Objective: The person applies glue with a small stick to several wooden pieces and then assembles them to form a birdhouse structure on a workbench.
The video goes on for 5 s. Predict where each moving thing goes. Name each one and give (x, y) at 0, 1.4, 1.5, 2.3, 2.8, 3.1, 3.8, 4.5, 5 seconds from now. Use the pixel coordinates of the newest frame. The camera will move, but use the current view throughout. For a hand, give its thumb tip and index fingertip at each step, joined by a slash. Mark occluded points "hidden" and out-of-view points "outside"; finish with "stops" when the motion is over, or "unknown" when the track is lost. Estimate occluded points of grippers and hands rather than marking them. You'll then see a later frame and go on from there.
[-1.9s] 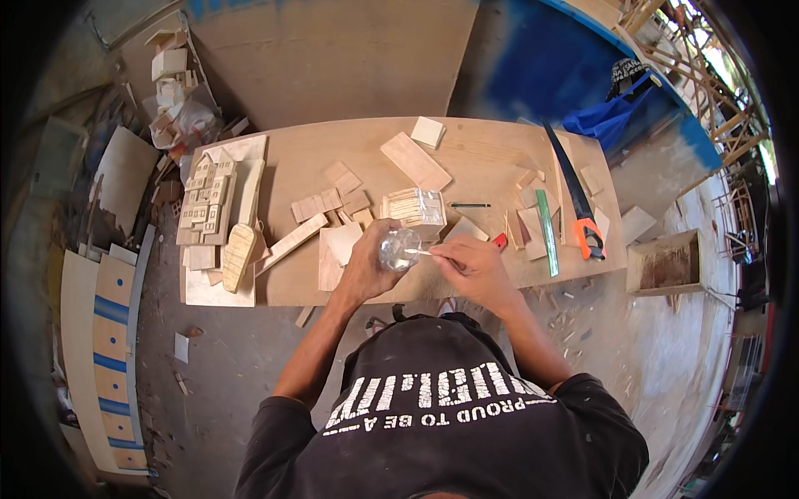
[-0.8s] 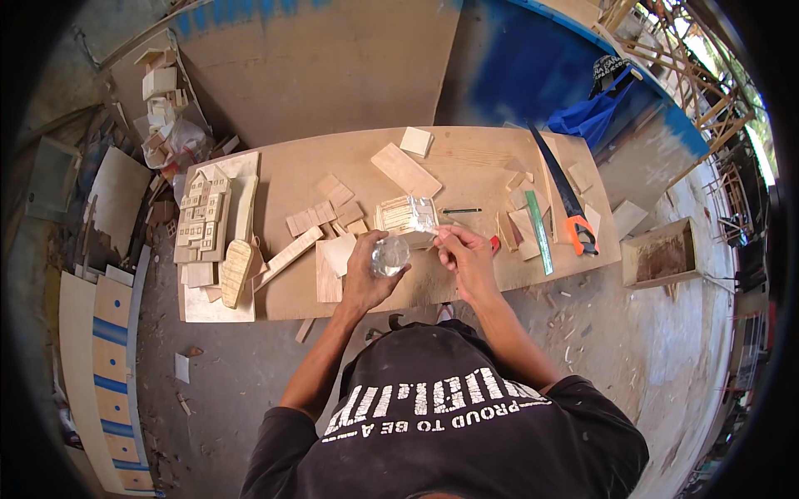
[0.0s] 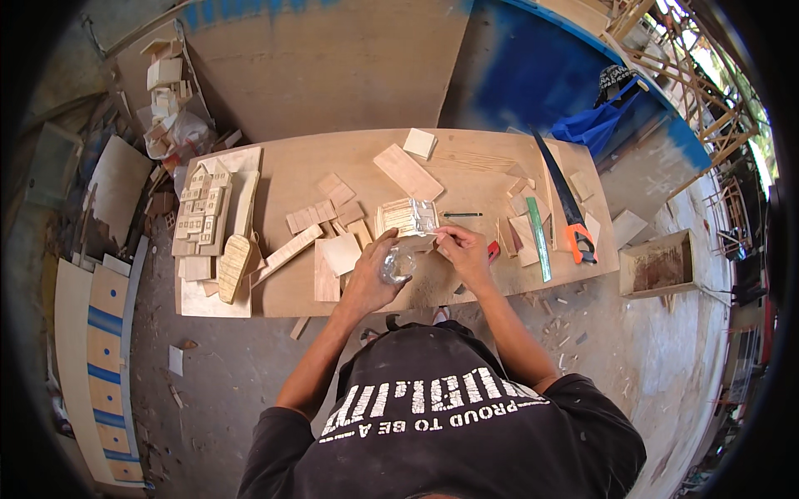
small glue stick: (431, 232) (444, 224) (443, 225) (448, 214) (429, 205) (427, 209) (431, 209) (420, 204) (431, 205)
right hand: (438, 238)/(435, 235) (456, 230)/(451, 232) (454, 230)/(450, 231) (461, 222)/(458, 223) (437, 209)/(432, 208) (435, 212)/(431, 212) (442, 212)/(436, 213) (431, 207)/(426, 210) (442, 211)/(439, 214)

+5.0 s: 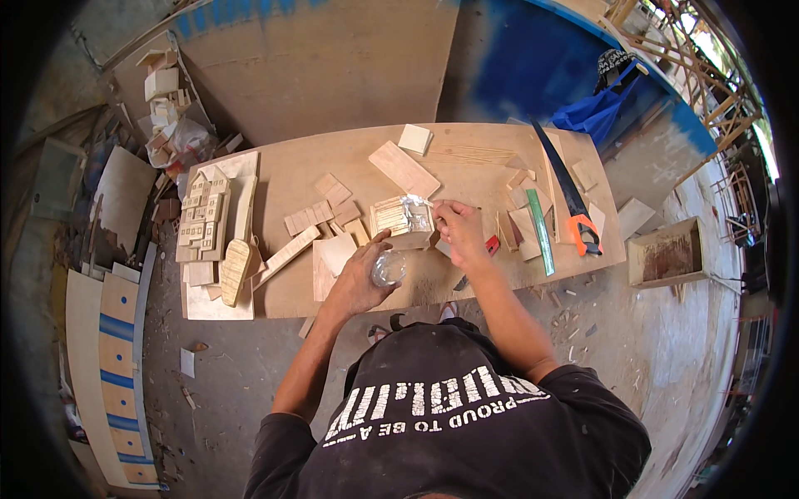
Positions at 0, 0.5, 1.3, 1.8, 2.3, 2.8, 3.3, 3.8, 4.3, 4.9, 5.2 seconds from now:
small clear glue cup: (388, 268) (384, 267) (411, 277) stops
small glue stick: (423, 202) (433, 202) (498, 238) (512, 240) (514, 203) (489, 229) (480, 240) (478, 237) (482, 237) (475, 248) (472, 246)
square plywood panel: (446, 245) (446, 245) (446, 245) (449, 242) (478, 249) (461, 250) (454, 259) (450, 249) (446, 244) (433, 229) (435, 228)
left hand: (396, 285)/(390, 235) (398, 286)/(390, 247) (416, 292)/(389, 272) (451, 248)/(436, 231) (484, 252)/(480, 240) (454, 240)/(457, 231) (443, 244)/(448, 237) (435, 238)/(444, 228) (430, 236)/(441, 227) (417, 231)/(423, 220) (418, 232)/(424, 222)
right hand: (435, 208)/(432, 211) (450, 210)/(446, 215) (509, 244)/(506, 244) (524, 246)/(519, 242) (522, 217)/(522, 212) (505, 221)/(498, 218) (495, 230)/(485, 231) (492, 227)/(487, 227) (499, 240)/(496, 233) (493, 256)/(486, 249) (485, 256)/(482, 252)

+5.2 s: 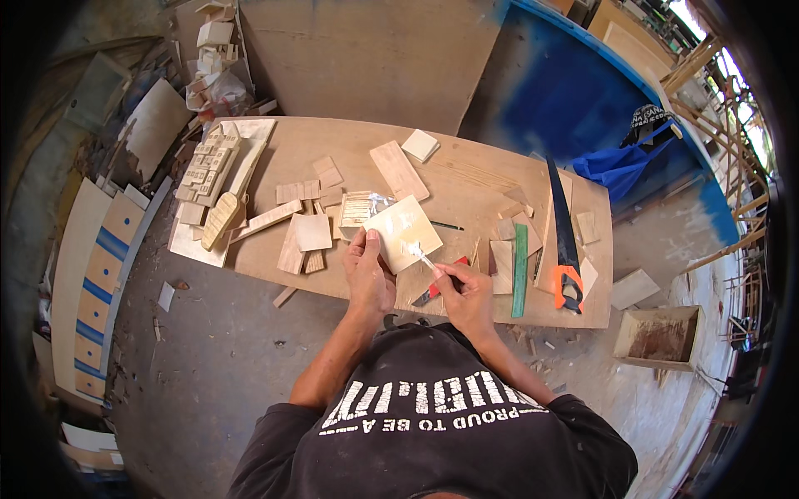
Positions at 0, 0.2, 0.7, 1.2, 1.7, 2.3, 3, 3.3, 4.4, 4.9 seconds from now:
small glue stick: (426, 259) (423, 264) (442, 237) (393, 247) (395, 258) hidden hidden hidden hidden hidden
square plywood panel: (402, 233) (394, 231) (378, 223) (368, 238) (356, 239) (394, 233) (390, 211) (389, 211) (365, 238) (309, 243)
square plywood panel: (313, 232) (313, 232) (313, 232) (313, 232) (313, 232) (313, 232) (313, 232) (313, 232) (299, 228) (249, 231)
left hand: (373, 229)/(383, 221) (363, 227)/(372, 221) (348, 224)/(358, 214) (340, 237)/(349, 229) (327, 240)/(335, 232) (360, 226)/(371, 219) (360, 239)/(357, 198) (355, 239)/(350, 194) (302, 248)/(276, 203) (267, 247)/(221, 215)
right hand: (436, 273)/(435, 268) (437, 280)/(437, 276) (452, 256)/(453, 251) (412, 267)/(406, 254) (409, 275)/(403, 266) (434, 239)/(409, 235) (403, 243)/(398, 207) (404, 242)/(397, 207) (410, 250)/(365, 234) (341, 242)/(314, 246)

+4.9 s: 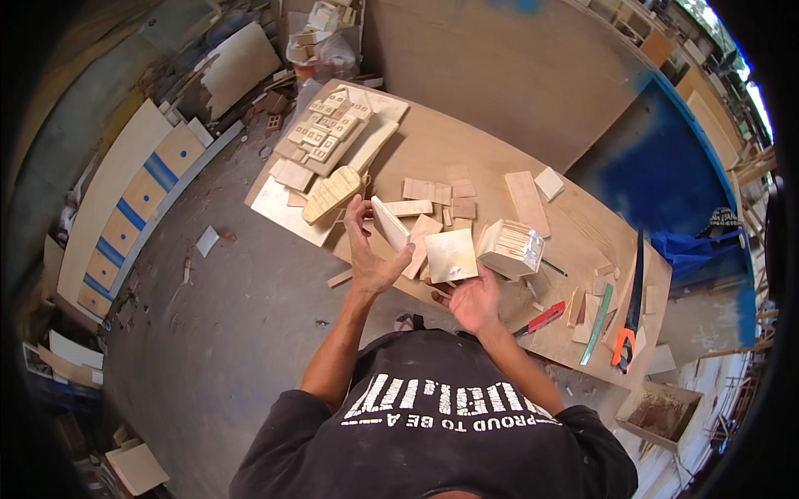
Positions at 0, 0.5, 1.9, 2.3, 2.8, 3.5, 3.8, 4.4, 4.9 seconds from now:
square plywood panel: (451, 256) (428, 251) (430, 253) (430, 253) (430, 253) (428, 241) (448, 276) (474, 296) (492, 303)
square plywood panel: (391, 226) (358, 231) (479, 271) (538, 283) (537, 293) (496, 282) (491, 278) (529, 275) (560, 282)
left hand: (406, 248)/(358, 197) (327, 231)/(352, 213) (469, 282)/(486, 288) (531, 298)/(524, 279) (473, 301)/(461, 279) (437, 268)/(425, 226) (434, 265)/(441, 257) (440, 284)/(470, 287) (471, 295)/(500, 283)
right hand: (479, 263)/(445, 257) (454, 254)/(422, 253) (472, 310)/(488, 257) (541, 289)/(543, 263) (525, 320)/(551, 269) (493, 311)/(501, 266) (510, 283)/(487, 259) (554, 276)/(524, 257) (573, 291)/(551, 264)

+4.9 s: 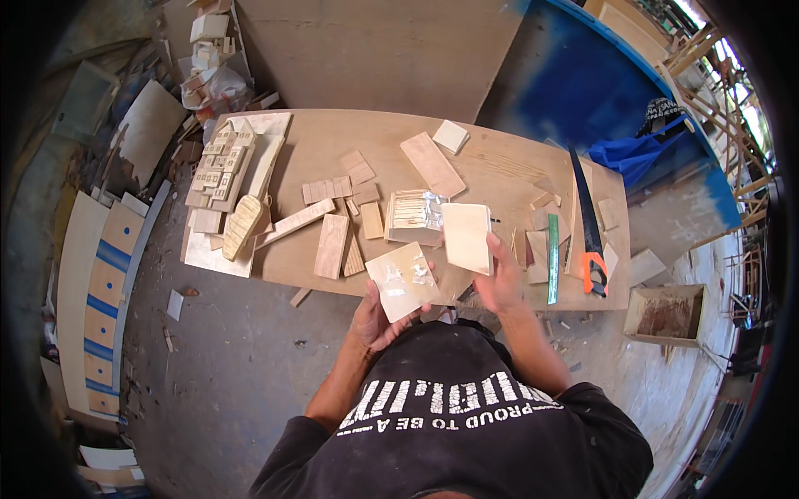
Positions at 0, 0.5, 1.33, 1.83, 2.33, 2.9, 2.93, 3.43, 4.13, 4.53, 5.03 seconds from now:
small glue stick: (464, 249) (464, 249) (464, 249) (464, 249) (464, 249) (464, 249) (464, 249) (464, 249) (464, 249) (458, 261) (449, 277)
square plywood panel: (403, 281) (416, 274) (425, 271) (422, 276) (364, 257) (335, 238) (338, 238) (330, 244) stops
square plywood panel: (467, 237) (465, 270) (472, 273) (468, 278) (463, 245) (479, 240) (480, 241) (444, 274) (360, 290) (373, 303) (386, 312)
left hand: (369, 281)/(412, 257) (426, 316)/(421, 246) (426, 315)/(433, 249) (419, 317)/(431, 256) (370, 288)/(361, 235) (314, 230)/(338, 227) (315, 230)/(338, 228) (307, 243)/(312, 249) (337, 271)/(373, 271) (348, 285)/(381, 281) (377, 300)/(399, 289)
right hand: (483, 243)/(455, 220) (466, 308)/(450, 259) (474, 306)/(459, 265) (467, 311)/(455, 271) (458, 281)/(463, 228) (514, 240)/(471, 220) (514, 241)/(470, 222) (479, 266)/(440, 253) (485, 263)/(486, 262) (469, 251)/(472, 244) (457, 284)/(458, 279)

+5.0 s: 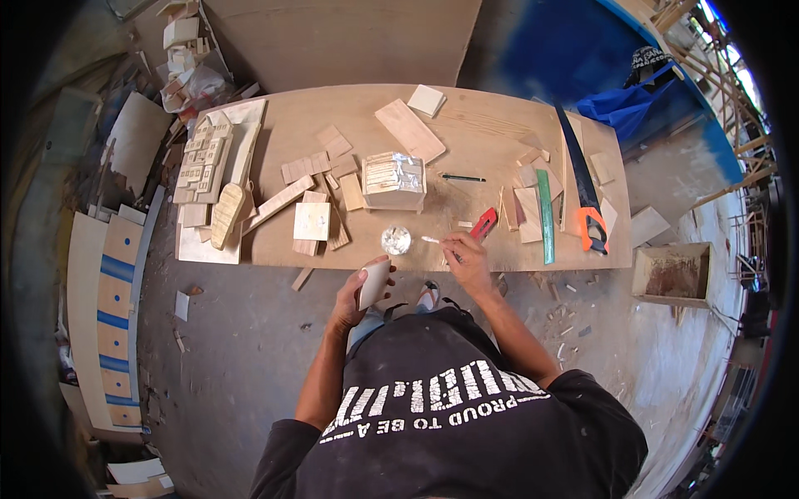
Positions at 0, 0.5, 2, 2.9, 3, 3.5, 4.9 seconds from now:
small glue stick: (433, 241) hidden (411, 239) (389, 251) (389, 251) (411, 247) hidden
square plywood panel: (373, 283) (384, 284) (400, 280) (378, 273) (378, 273) (372, 269) (395, 273)
left hand: (362, 271)/(386, 258) (396, 275)/(390, 237) (410, 286)/(393, 236) (350, 241)/(398, 251) (350, 242)/(399, 252) (348, 258)/(384, 248) (397, 263)/(394, 234)
right hand: (444, 248)/(445, 242) (413, 235)/(414, 234) (417, 243)/(412, 244) (405, 247)/(397, 243) (409, 249)/(399, 245) (429, 245)/(423, 240) (404, 237)/(404, 239)

